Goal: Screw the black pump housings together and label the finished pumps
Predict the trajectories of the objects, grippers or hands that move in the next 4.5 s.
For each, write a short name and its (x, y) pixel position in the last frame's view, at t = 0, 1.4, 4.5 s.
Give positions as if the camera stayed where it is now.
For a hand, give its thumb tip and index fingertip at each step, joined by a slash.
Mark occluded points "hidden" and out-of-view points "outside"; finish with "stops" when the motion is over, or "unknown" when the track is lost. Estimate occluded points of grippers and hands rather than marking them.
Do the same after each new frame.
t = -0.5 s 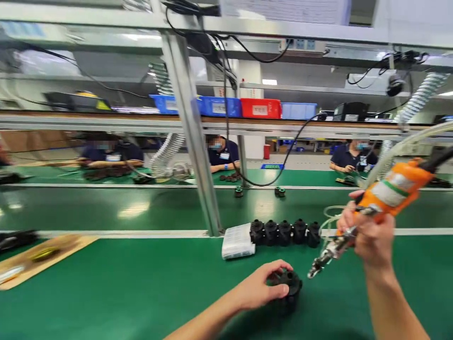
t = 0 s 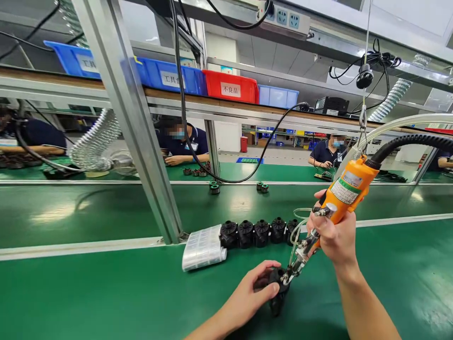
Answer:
orange electric screwdriver: (341, 196) hidden (387, 198)
black pump housing: (278, 288) (276, 299) (317, 231)
left hand: (280, 287)/(282, 269) (290, 321)/(288, 270) (264, 298)/(267, 276)

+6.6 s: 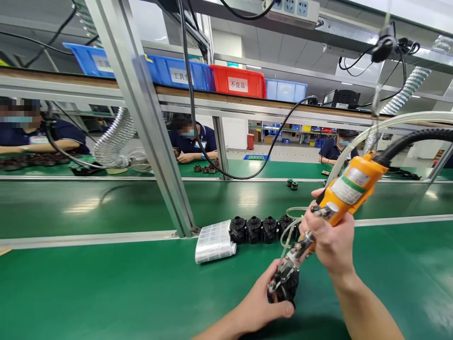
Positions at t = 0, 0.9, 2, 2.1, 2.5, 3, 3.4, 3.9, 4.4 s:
orange electric screwdriver: (343, 196) (299, 206) (345, 189) (351, 189) (333, 191) (316, 194) (365, 194) (332, 198) (325, 197)
black pump housing: (285, 286) (283, 288) (280, 278) (280, 278) (280, 279) (281, 280) (282, 281) (284, 286) (284, 286)
left hand: (296, 314)/(294, 264) (297, 311)/(295, 276) (287, 281)/(285, 261) (288, 282)/(285, 262) (287, 281)/(282, 260) (287, 280)/(282, 259) (295, 305)/(287, 266) (298, 305)/(290, 275) (298, 305)/(291, 271)
right hand: (305, 217)/(315, 198) (263, 237)/(282, 212) (309, 208)/(322, 194) (312, 207)/(323, 192) (297, 210)/(311, 197) (286, 212)/(301, 201) (330, 213)/(341, 197) (292, 221)/(309, 195) (285, 225)/(303, 201)

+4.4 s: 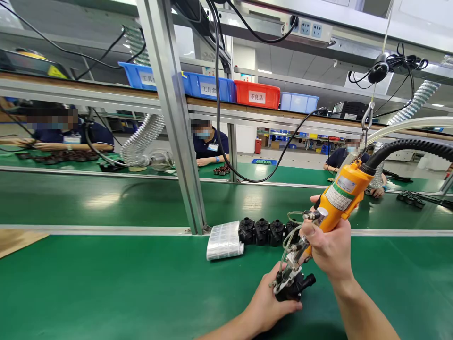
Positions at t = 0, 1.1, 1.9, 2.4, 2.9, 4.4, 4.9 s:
orange electric screwdriver: (335, 201) (412, 213) outside (422, 204) (352, 194) (344, 201) (315, 213)
black pump housing: (291, 287) (293, 279) (342, 257) stops
black pump housing: hidden hidden hidden hidden (285, 281) (295, 292) (294, 293)
left hand: (304, 308)/(297, 274) (297, 301)/(285, 263) unknown
right hand: (298, 224)/(314, 204) (360, 211)/(377, 200) (431, 210)/(417, 195) (370, 211)/(376, 198) (320, 210)/(330, 198) (306, 222)/(321, 205) (282, 237)/(298, 220)

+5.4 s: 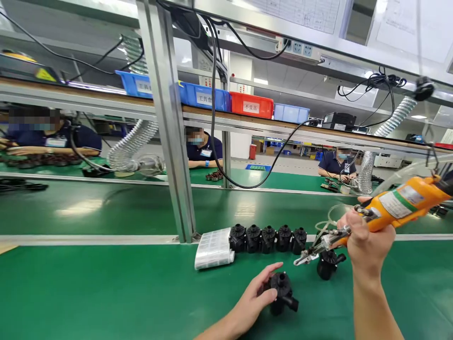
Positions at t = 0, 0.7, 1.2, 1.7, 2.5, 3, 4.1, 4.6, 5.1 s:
orange electric screwdriver: (318, 213) (337, 207) (316, 208) (359, 209) (310, 216) (313, 210) outside outside (450, 223)
black pump housing: (281, 293) (279, 292) (280, 294) (285, 296) (283, 295) (283, 296) (333, 284) stops
left hand: (275, 293)/(280, 267) (287, 300)/(285, 281) (284, 300)/(283, 280) (294, 320)/(286, 283) (295, 317)/(294, 275) (291, 313)/(289, 280) unknown

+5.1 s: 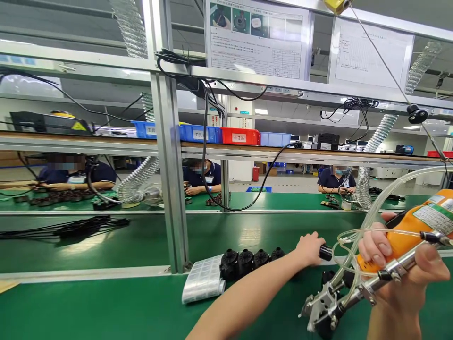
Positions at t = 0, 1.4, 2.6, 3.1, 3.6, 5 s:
orange electric screwdriver: (411, 234) (319, 221) (329, 225) (305, 226) (287, 234) (404, 234)
black pump housing: hidden (264, 313) (264, 320) (265, 322) (266, 323) (330, 306)
black pump housing: (293, 264) (293, 264) (293, 264) hidden hidden (293, 291)
right hand: (430, 249)/(392, 227) (291, 238)/(303, 224) (302, 249)/(313, 228) (270, 250)/(286, 235) (256, 260)/(274, 243) (414, 246)/(378, 225)

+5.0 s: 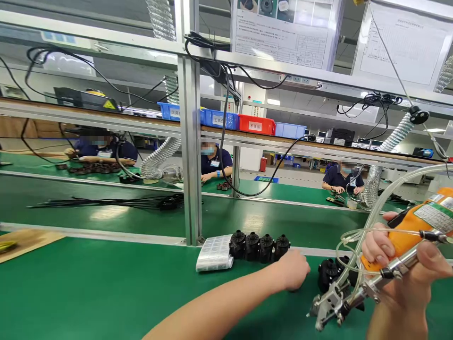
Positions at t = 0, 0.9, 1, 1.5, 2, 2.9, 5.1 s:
orange electric screwdriver: (414, 231) (332, 210) (333, 210) (315, 212) (353, 213) (303, 215) (352, 214)
black pump housing: (293, 274) (277, 279) (277, 279) (277, 282) (281, 287) (280, 288) hidden
left hand: (301, 278)/(303, 280) (286, 294)/(287, 276) (287, 294)/(287, 276) (288, 293)/(287, 278) (287, 298)/(289, 274) (295, 310)/(297, 276) (133, 311)/(127, 280)
right hand: (424, 242)/(388, 221) (307, 222)/(318, 213) (306, 222)/(319, 213) (290, 223)/(304, 219) (320, 225)/(335, 215) (275, 230)/(290, 222) (334, 218)/(336, 210)

